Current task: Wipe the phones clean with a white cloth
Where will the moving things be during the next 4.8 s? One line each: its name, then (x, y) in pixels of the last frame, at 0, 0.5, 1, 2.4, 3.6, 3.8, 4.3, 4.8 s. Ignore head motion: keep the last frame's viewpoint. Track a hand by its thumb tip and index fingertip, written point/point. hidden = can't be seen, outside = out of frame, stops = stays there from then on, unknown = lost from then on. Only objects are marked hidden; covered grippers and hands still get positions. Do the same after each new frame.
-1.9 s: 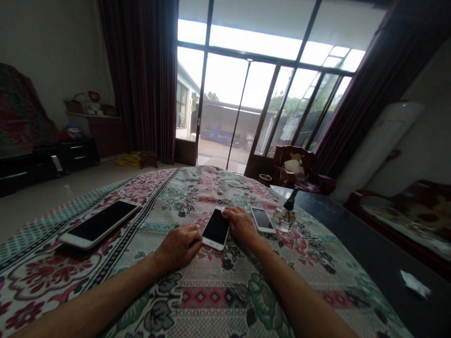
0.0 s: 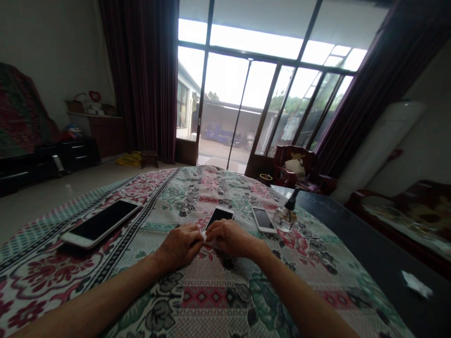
small white cloth: (204, 236) (224, 214) (224, 208) (220, 210) (218, 214) (226, 211) (221, 225) (216, 239)
right hand: (219, 240)/(206, 247) (230, 221)/(221, 217) (233, 216)/(223, 215) (227, 217)/(217, 214) (228, 223)/(216, 221) (232, 219)/(221, 214) (233, 231)/(222, 235) (230, 239)/(218, 248)

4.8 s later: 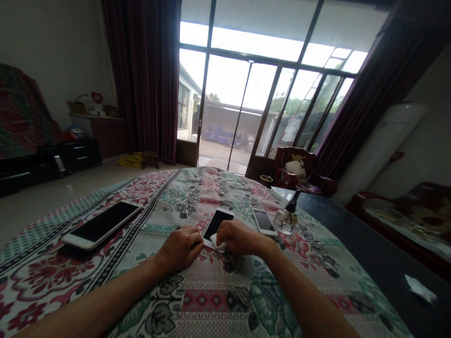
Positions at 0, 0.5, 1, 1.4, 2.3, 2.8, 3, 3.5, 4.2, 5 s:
small white cloth: (216, 241) (229, 212) (220, 223) (208, 235) (220, 214) (207, 238) (208, 239) (220, 214) (206, 227) (224, 209)
right hand: (231, 242)/(219, 250) (236, 219)/(226, 215) (229, 232)/(223, 236) (215, 251)/(212, 252) (227, 223)/(216, 221) (219, 243)/(214, 252) (220, 242)/(212, 250) (229, 223)/(219, 220) (216, 234)/(207, 238) (230, 218)/(220, 214)

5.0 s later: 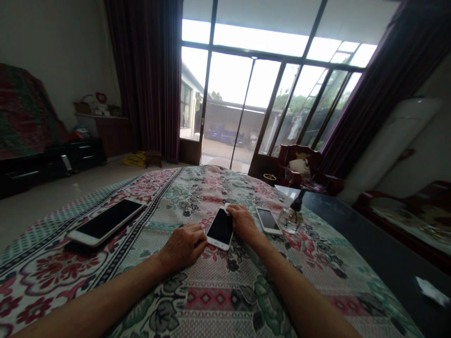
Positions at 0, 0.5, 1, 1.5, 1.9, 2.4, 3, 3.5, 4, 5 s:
small white cloth: (227, 207) (213, 222) (213, 226) (229, 210) (217, 226) (215, 230) (232, 212) (226, 227) (222, 230) (221, 228)
right hand: (234, 216)/(223, 212) (222, 231)/(213, 231) (222, 232)/(215, 235) (235, 218)/(225, 213) (227, 233)/(219, 233) (224, 234)/(217, 236) (240, 220)/(230, 214) (237, 233)/(226, 233) (234, 236)/(223, 238) (233, 236)/(224, 239)

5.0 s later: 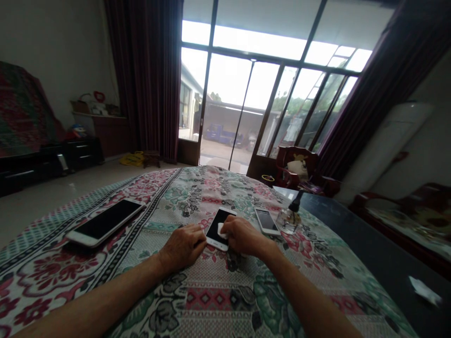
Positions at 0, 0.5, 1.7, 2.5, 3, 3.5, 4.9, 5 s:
small white cloth: (221, 229) (217, 235) (223, 221) (228, 211) (207, 230) (212, 216) (211, 231) (211, 233)
right hand: (232, 237)/(223, 240) (228, 241)/(218, 243) (233, 231)/(223, 229) (234, 218)/(225, 215) (214, 239)/(210, 242) (219, 224)/(210, 224) (221, 237)/(209, 237) (221, 238)/(211, 240)

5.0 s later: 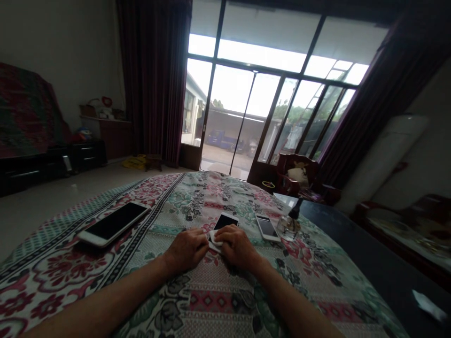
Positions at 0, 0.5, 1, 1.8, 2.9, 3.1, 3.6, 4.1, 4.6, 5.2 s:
small white cloth: (214, 238) (224, 229) (215, 231) (225, 216) (223, 215) (226, 214) (225, 218) (221, 218) (226, 215) (219, 220)
left hand: (207, 244)/(205, 251) (207, 244)/(204, 251) (207, 245)/(204, 251) (207, 243)/(205, 250) (208, 244)/(205, 250) (207, 243)/(205, 248) (202, 240)/(202, 245) (213, 251)/(206, 240) (217, 252)/(207, 240) (207, 245)/(207, 228)
right hand: (223, 243)/(213, 245) (232, 238)/(221, 235) (225, 242)/(211, 237) (231, 224)/(221, 220) (227, 223)/(220, 220) (230, 223)/(223, 219) (229, 228)/(224, 227) (226, 225)/(219, 224) (231, 222)/(223, 220) (223, 228)/(218, 228)

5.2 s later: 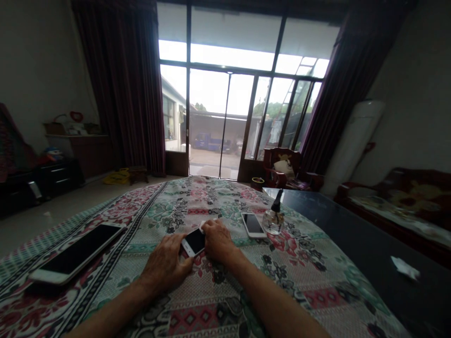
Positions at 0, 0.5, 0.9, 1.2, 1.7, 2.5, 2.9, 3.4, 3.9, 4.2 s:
small white cloth: (202, 226) (209, 221) (211, 220) (199, 229) (207, 222) (199, 229) (208, 223) (217, 220) (198, 231) (206, 226)
left hand: (190, 255)/(190, 237) (189, 253)/(187, 240) (189, 253)/(187, 241) (189, 253)/(186, 248) stops
right hand: (207, 234)/(202, 234) (213, 228)/(207, 228) (215, 228)/(210, 229) (202, 237)/(197, 236) (212, 228)/(206, 228) (204, 237)/(199, 236) (213, 228)/(205, 227) (221, 226)/(214, 226) (201, 238)/(197, 239) (211, 230)/(205, 231)

